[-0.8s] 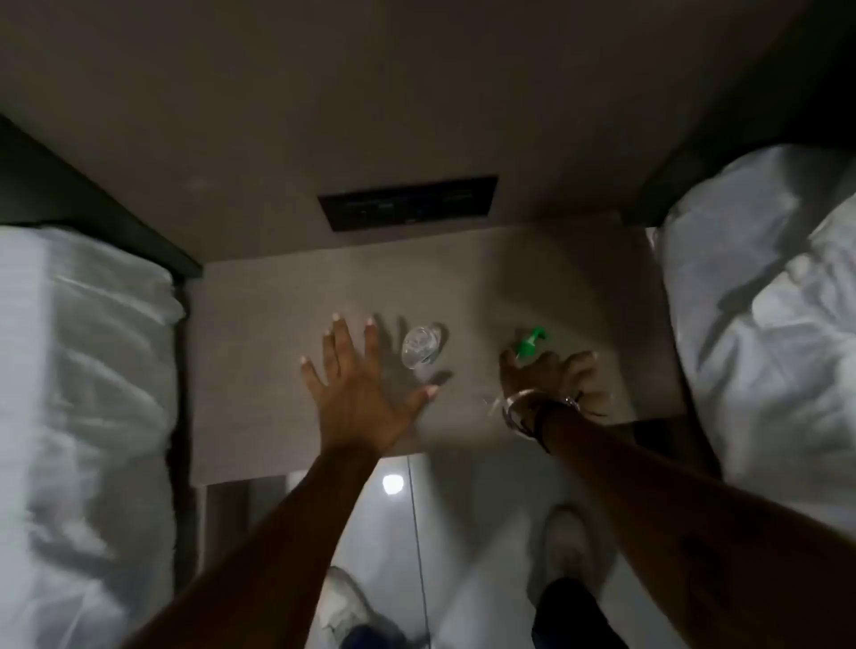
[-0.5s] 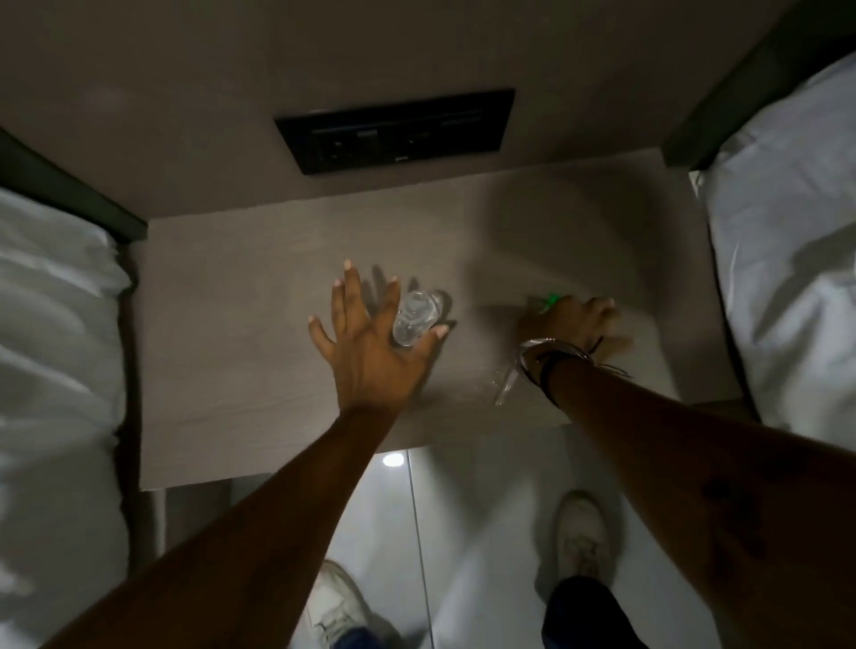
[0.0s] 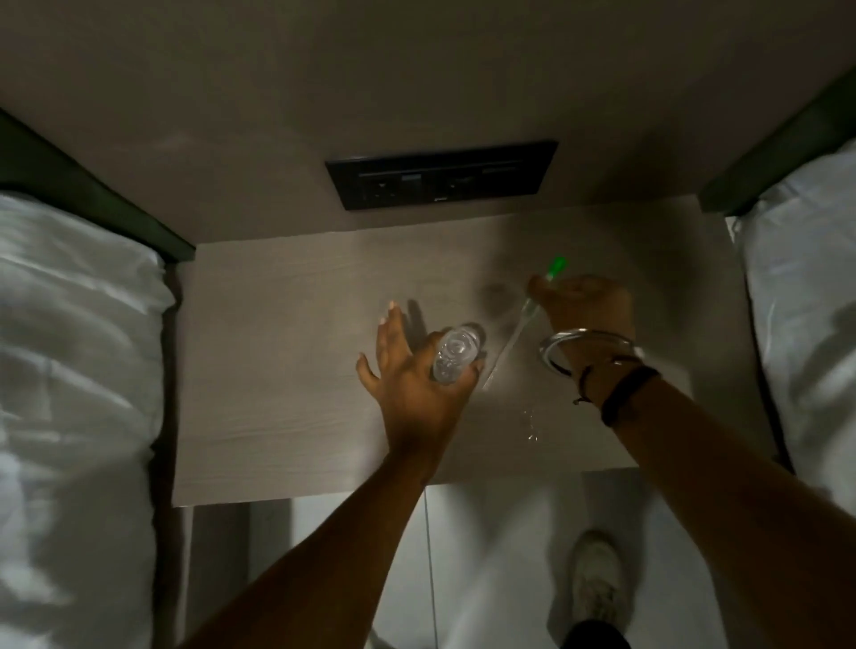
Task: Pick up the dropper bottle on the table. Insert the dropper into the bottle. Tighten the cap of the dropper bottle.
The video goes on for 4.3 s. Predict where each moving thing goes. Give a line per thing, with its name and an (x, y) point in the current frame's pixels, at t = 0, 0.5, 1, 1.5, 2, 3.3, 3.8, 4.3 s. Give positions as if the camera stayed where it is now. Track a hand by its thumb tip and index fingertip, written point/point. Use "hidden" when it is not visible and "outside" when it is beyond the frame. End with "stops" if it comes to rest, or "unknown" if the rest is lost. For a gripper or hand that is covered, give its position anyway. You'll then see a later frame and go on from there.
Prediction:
green dropper cap with tube: (551, 274) (537, 243) (458, 338) (457, 336) (463, 341) (461, 331) (463, 333) (468, 335)
left hand: (482, 360)/(450, 341) (478, 359)/(446, 334) (469, 358)/(444, 337) (467, 361)/(444, 324) (477, 359)/(456, 334) (470, 359)/(466, 327) (472, 365)/(460, 317) (481, 365)/(465, 322)
right hand: (531, 274)/(545, 301) (508, 255)/(526, 251) (455, 356)/(457, 327) (446, 362)/(452, 323) (445, 347)/(460, 324) (429, 356)/(473, 333) (445, 355)/(458, 338) (451, 358)/(500, 313)

